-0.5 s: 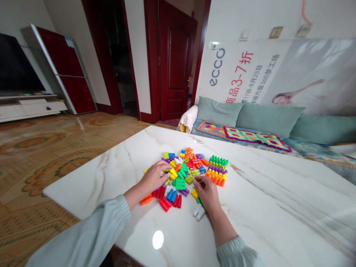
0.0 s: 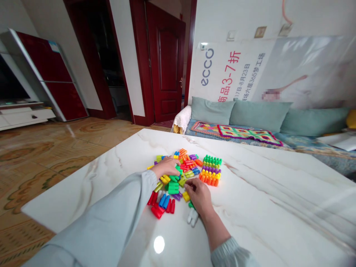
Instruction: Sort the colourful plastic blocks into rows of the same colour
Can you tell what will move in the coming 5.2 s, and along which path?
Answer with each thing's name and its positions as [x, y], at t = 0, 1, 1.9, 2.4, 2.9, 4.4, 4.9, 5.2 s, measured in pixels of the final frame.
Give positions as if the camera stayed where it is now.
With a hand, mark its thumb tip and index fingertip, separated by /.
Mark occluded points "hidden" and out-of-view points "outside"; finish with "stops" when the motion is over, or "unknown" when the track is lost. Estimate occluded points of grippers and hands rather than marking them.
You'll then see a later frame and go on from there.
green plastic block: hidden [175, 194] [175, 197] [176, 191] [185, 191] [182, 196] stops
left hand: [177, 175]/[180, 166] [160, 193]/[170, 179] [171, 193]/[175, 190] [168, 188]/[171, 183] [169, 189]/[172, 182] [154, 223]/[163, 190] [161, 220]/[167, 196] [159, 211]/[166, 194]
right hand: [187, 186]/[186, 186] [187, 184]/[186, 185] [174, 194]/[174, 190] [181, 186]/[179, 186] [177, 190]/[176, 184] [185, 181]/[185, 184] stops

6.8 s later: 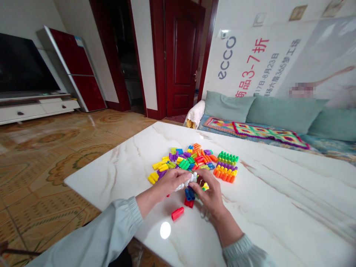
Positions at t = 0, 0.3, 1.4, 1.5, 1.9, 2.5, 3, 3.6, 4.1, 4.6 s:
white plastic block: [205, 213] [205, 213] [205, 213] [205, 213] [205, 213] [205, 213] [205, 213] [205, 213] [205, 213] [187, 193]
white plastic block: [192, 178] [197, 174] [219, 178] stops
white plastic block: [180, 186] [180, 187] [187, 202] [184, 202] [181, 193] [181, 190] [244, 174] [230, 184] stops
left hand: [193, 175]/[193, 182] [192, 176]/[193, 174] [198, 187]/[200, 192] [193, 181]/[200, 190] [185, 171]/[197, 180] [187, 171]/[195, 178] [181, 168]/[190, 172] [180, 179]/[181, 176] [185, 220]/[192, 194] [184, 194]/[191, 192]
right hand: [192, 183]/[192, 175] [202, 175]/[202, 174] [223, 181]/[223, 180] [222, 181]/[223, 179] [194, 190]/[195, 180] [181, 196]/[183, 182] [241, 176]/[250, 175] [229, 185]/[235, 182] [231, 190]/[235, 182] [232, 189]/[237, 182]

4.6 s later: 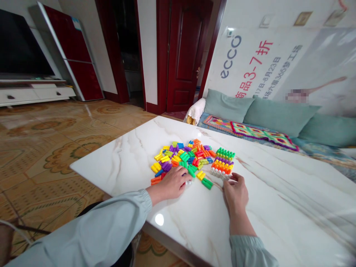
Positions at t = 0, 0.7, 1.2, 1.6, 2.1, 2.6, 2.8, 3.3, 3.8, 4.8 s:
white plastic block: [188, 182] [187, 169] [181, 158] [183, 157] [182, 157] [182, 160] [183, 159] [183, 159] [184, 159] [174, 159]
purple plastic block: hidden hidden hidden hidden hidden hidden hidden [175, 162] [176, 170] [170, 165]
left hand: [185, 183]/[191, 182] [187, 172]/[192, 167] [183, 157]/[182, 161] [186, 157]/[185, 158] [186, 158]/[184, 155] [185, 161]/[180, 149] [186, 162]/[185, 155] [188, 163]/[187, 158] [187, 158]/[185, 160] [172, 150]/[178, 155]

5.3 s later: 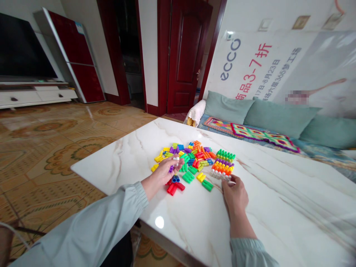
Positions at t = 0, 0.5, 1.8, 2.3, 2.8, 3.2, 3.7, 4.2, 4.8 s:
white plastic block: [176, 159] [177, 156] [174, 165] [174, 165] [178, 162] [177, 158] [185, 164] stops
purple plastic block: [172, 168] [173, 169] [170, 170] [170, 168] [174, 166] [176, 162] [181, 167] [187, 172] [187, 172]
left hand: [179, 162]/[178, 157] [181, 159]/[180, 156] [178, 160]/[178, 159] [178, 157]/[177, 157] [177, 160]/[177, 153] [179, 168]/[182, 153] [183, 171]/[188, 162] [179, 198]/[185, 182] [182, 184]/[184, 180]
right hand: [225, 180]/[230, 177] [225, 180]/[230, 177] [225, 180]/[230, 177] [224, 180]/[230, 177] [225, 180]/[230, 177] [224, 180]/[229, 177] [225, 180]/[230, 177] [229, 184]/[231, 177] [191, 179]/[189, 175]

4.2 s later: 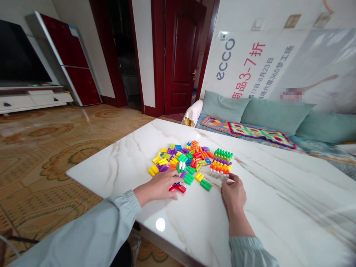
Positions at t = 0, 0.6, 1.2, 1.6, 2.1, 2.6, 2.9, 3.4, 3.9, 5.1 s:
red plastic block: [172, 188] [170, 187] [168, 185] [172, 183] [173, 183] [171, 183] [170, 183] [168, 190] [172, 184] [170, 181]
blue plastic block: [175, 181] [178, 181] [177, 185] [182, 184] stops
orange plastic block: hidden hidden [154, 187] [155, 189] [156, 191] stops
left hand: [177, 199]/[183, 183] [181, 185]/[183, 180] [172, 180]/[171, 162] [178, 191]/[178, 168] [177, 184]/[180, 181] [178, 174]/[181, 174] [172, 185]/[177, 170] [166, 206]/[175, 172] [174, 198]/[177, 169] [174, 182]/[176, 173]
right hand: [227, 183]/[229, 176] [190, 180]/[187, 176] [189, 181]/[193, 175] [185, 190]/[186, 175] [190, 188]/[185, 179] [191, 184]/[188, 179] [195, 189]/[188, 178] [196, 189]/[190, 188] stops

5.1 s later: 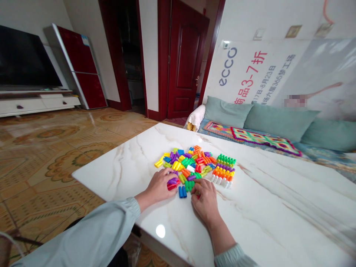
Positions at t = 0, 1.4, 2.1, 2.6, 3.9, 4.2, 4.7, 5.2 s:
left hand: [177, 187]/[179, 178] [181, 180]/[185, 169] [175, 206]/[177, 174] [180, 202]/[180, 174] [203, 165]/[206, 153] [206, 166]/[215, 159] [206, 163]/[209, 161] [191, 166]/[195, 166]
right hand: [198, 196]/[193, 195] [198, 197]/[193, 195] [197, 197]/[192, 195] [198, 198]/[193, 196] [203, 182]/[201, 181] [202, 183]/[200, 182] [201, 184]/[197, 184] [200, 182]/[197, 185]

